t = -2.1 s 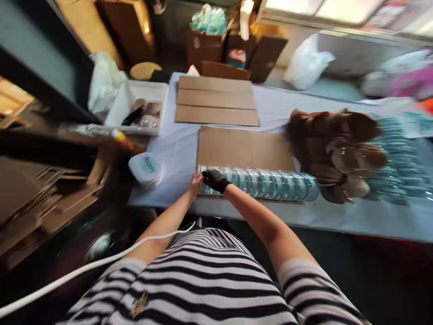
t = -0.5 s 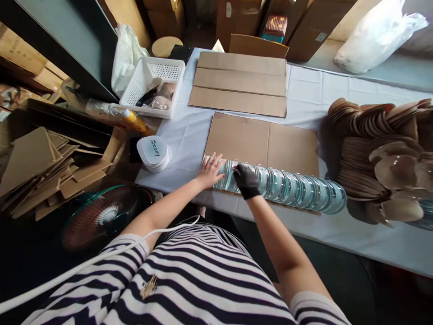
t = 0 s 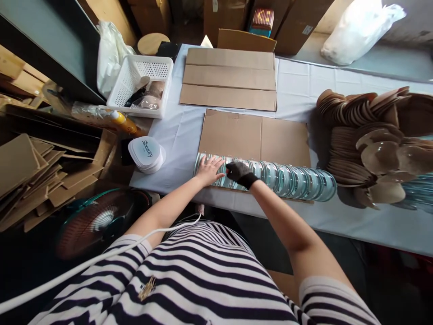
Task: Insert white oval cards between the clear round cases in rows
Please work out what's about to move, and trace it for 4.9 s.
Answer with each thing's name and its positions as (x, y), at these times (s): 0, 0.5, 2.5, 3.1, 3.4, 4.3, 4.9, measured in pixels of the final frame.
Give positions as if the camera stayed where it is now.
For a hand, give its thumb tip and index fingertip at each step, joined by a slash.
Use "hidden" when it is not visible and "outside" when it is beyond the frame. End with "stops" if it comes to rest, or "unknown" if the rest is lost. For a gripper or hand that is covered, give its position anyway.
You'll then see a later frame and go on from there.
left hand: (223, 173)/(225, 161) (234, 177)/(237, 163) (252, 183)/(254, 170) (269, 180)/(269, 167) (267, 181)/(268, 168) (283, 192)/(285, 177) (280, 189)/(280, 175)
right hand: (227, 173)/(225, 173) (242, 167)/(241, 163) (255, 195)/(252, 195) (273, 167)/(270, 163) (275, 167)/(270, 164) (287, 169)/(295, 172) (290, 177)/(285, 170)

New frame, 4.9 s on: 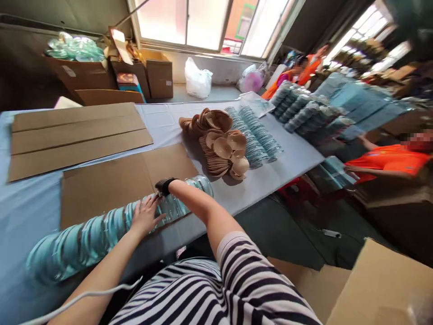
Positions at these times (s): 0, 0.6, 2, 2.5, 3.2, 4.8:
left hand: (163, 211)/(160, 198) (163, 212)/(161, 196) (186, 201)/(183, 185) (189, 201)/(187, 184) (199, 197)/(199, 180) (199, 199)/(201, 183)
right hand: (164, 195)/(161, 191) (174, 221)/(173, 221) (192, 193)/(190, 191) (188, 182)/(188, 183) (200, 177)/(198, 175) (208, 211)/(207, 214)

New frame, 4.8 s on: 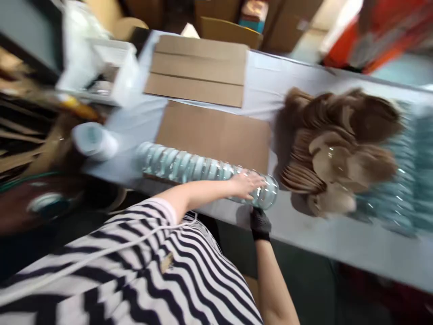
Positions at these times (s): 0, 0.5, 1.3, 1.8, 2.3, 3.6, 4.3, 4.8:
bunch of white oval cards: (88, 137) (88, 137) (90, 135) (86, 132) (91, 135) (71, 132) (202, 177) (263, 214)
left hand: (255, 201)/(268, 187) (99, 139)/(97, 131) (94, 139)/(85, 130) (91, 139)/(81, 128) (95, 141)/(83, 128) (66, 131)/(79, 131) (196, 170)/(200, 168) (253, 199)/(258, 195)
right hand: (254, 216)/(249, 215) (167, 184)/(166, 185) (89, 137)/(100, 140) (84, 132)/(95, 136) (95, 135)/(103, 137) (72, 121)/(83, 126) (212, 182)/(212, 176) (289, 215)/(266, 199)

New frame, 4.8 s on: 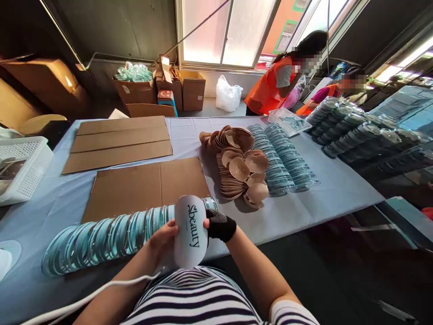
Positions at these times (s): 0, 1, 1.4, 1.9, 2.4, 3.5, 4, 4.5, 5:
bunch of white oval cards: (191, 230) (202, 189) (207, 185) (208, 186) (209, 187) (195, 187) (196, 188) (180, 188) (177, 190)
white oval card: hidden (234, 209) (216, 220) hidden hidden hidden hidden hidden hidden
left hand: (179, 223)/(187, 218) (200, 193)/(200, 195) (203, 188)/(204, 187) (203, 189)/(204, 188) (207, 190)/(207, 189) (191, 190)/(191, 188) (194, 191)/(194, 189) (177, 192)/(177, 192) (173, 192)/(173, 191)
right hand: (202, 219)/(192, 217) (241, 219)/(240, 219) (222, 226)/(222, 226) (214, 220)/(214, 220) (226, 194)/(227, 189) (202, 226)/(202, 226) (210, 199)/(211, 196) unknown

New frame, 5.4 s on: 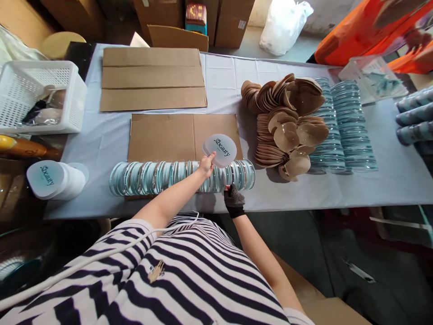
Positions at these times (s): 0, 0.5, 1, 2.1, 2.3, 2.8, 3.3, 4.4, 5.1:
bunch of white oval cards: (221, 149) (221, 149) (216, 157) (205, 149) (205, 149) (207, 152) (190, 152) (188, 151) (175, 155)
white oval card: hidden hidden (222, 158) (212, 183) (212, 179) hidden hidden hidden hidden
left hand: (216, 152)/(216, 151) (216, 152)/(217, 150) (217, 160)/(217, 159) (203, 150)/(202, 150) (203, 151)/(203, 149) (205, 153)/(205, 154) (188, 153)/(189, 152) (185, 152)/(186, 151) (174, 157)/(174, 156)
right hand: (227, 186)/(226, 187) (221, 188)/(219, 190) (224, 165)/(228, 156) (213, 189)/(215, 189) (213, 187)/(213, 187) (223, 166)/(227, 161) (218, 184)/(224, 182) unknown

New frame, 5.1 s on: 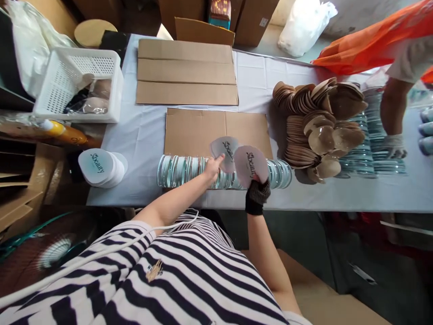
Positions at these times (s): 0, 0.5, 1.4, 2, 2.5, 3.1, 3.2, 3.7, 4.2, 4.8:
bunch of white oval cards: (225, 153) (219, 148) (219, 149) (209, 146) (205, 147) (205, 148) (204, 148) (206, 149) (205, 153) (186, 146)
white oval card: (251, 166) (225, 178) hidden hidden hidden hidden hidden hidden hidden hidden
white oval card: hidden hidden hidden (230, 170) (211, 179) hidden hidden hidden hidden hidden
white oval card: hidden hidden hidden hidden hidden hidden hidden hidden (211, 154) (198, 190)
left hand: (225, 154)/(223, 153) (217, 148)/(216, 148) (218, 149)/(218, 149) (208, 148)/(208, 147) (202, 146)/(202, 146) (203, 147)/(202, 146) (203, 147)/(202, 146) (203, 148)/(203, 147) (206, 156)/(205, 154) (185, 146)/(183, 146)
right hand: (251, 180)/(252, 178) (224, 186)/(226, 185) (225, 176)/(226, 178) (233, 181)/(236, 178) (211, 186)/(213, 186) (206, 188)/(207, 190) (218, 182)/(217, 183) (211, 190)/(214, 190) (216, 168)/(224, 157) (200, 198)/(204, 193)

